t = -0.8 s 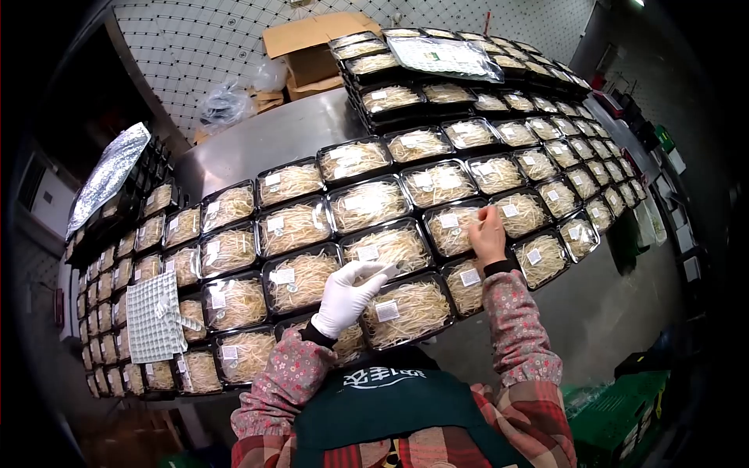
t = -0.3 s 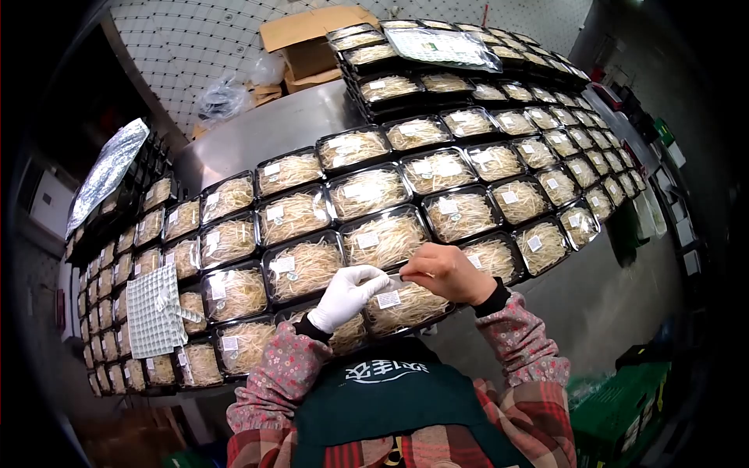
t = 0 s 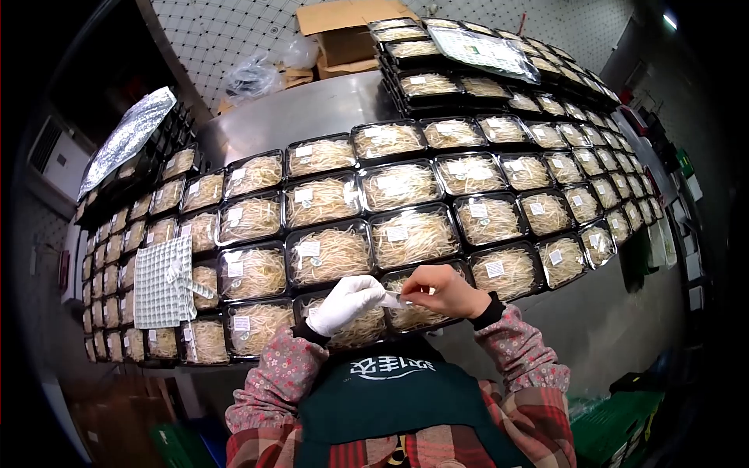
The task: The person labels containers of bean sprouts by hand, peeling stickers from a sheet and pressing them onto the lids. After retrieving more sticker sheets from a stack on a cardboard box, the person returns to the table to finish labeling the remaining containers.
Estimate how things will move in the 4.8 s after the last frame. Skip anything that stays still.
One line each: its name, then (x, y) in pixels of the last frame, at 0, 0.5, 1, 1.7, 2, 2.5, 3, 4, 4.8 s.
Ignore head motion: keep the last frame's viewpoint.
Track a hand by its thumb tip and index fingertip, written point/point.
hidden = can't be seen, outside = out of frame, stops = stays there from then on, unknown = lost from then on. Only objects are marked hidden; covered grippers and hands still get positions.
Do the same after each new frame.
short white sticker backing strip: (393, 301) (351, 281) (355, 281) (340, 277) (341, 280) (327, 285) (202, 406) hidden hidden
long narrow sticker strip: (191, 339) (191, 339) (191, 339) (191, 339) (191, 339) (191, 339) (191, 339) (158, 300) (298, 241)
left hand: (383, 294)/(384, 299) (337, 279)/(344, 283) (350, 286)/(351, 285) (334, 274)/(338, 285) (335, 273)/(336, 287) (319, 281)/(327, 292) (203, 407)/(202, 403) (161, 347)/(152, 342) (317, 275)/(325, 279)
right hand: (409, 299)/(406, 293) (368, 273)/(362, 256) (364, 280)/(357, 271) (345, 275)/(335, 261) (349, 281)/(345, 276) (393, 186)/(397, 185) (406, 168)/(413, 159) (174, 281)/(175, 276) (328, 282)/(332, 270)

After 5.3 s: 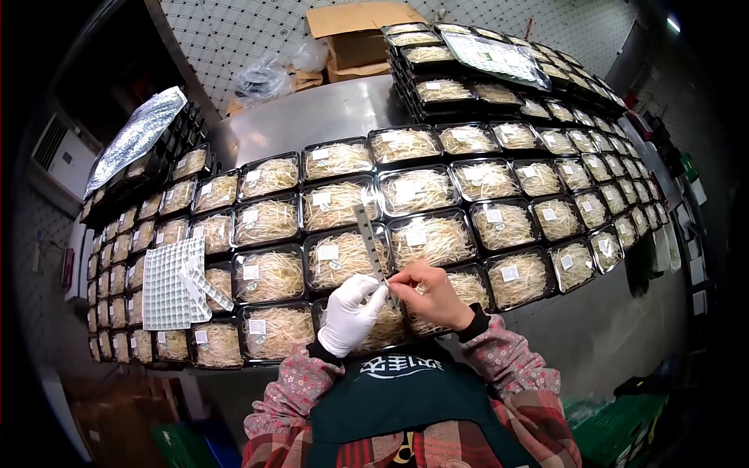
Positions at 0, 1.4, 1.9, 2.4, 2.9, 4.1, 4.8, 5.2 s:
long narrow sticker strip: (372, 250) (365, 258) (377, 257) (401, 259) (404, 258) (332, 271) (375, 253) (403, 246)
left hand: (383, 292)/(382, 289) (378, 282)/(383, 290) (382, 284)/(385, 287) (394, 292)/(394, 294) (397, 295)/(398, 295) (342, 294)/(344, 295) (386, 285)/(387, 281) (410, 276)/(412, 277)
right hand: (396, 288)/(396, 285) (402, 296)/(394, 279) (398, 305)/(391, 296) (408, 312)/(406, 306) (410, 309)/(409, 303) (437, 315)/(439, 312) (414, 315)/(410, 300) (431, 309)/(426, 301)

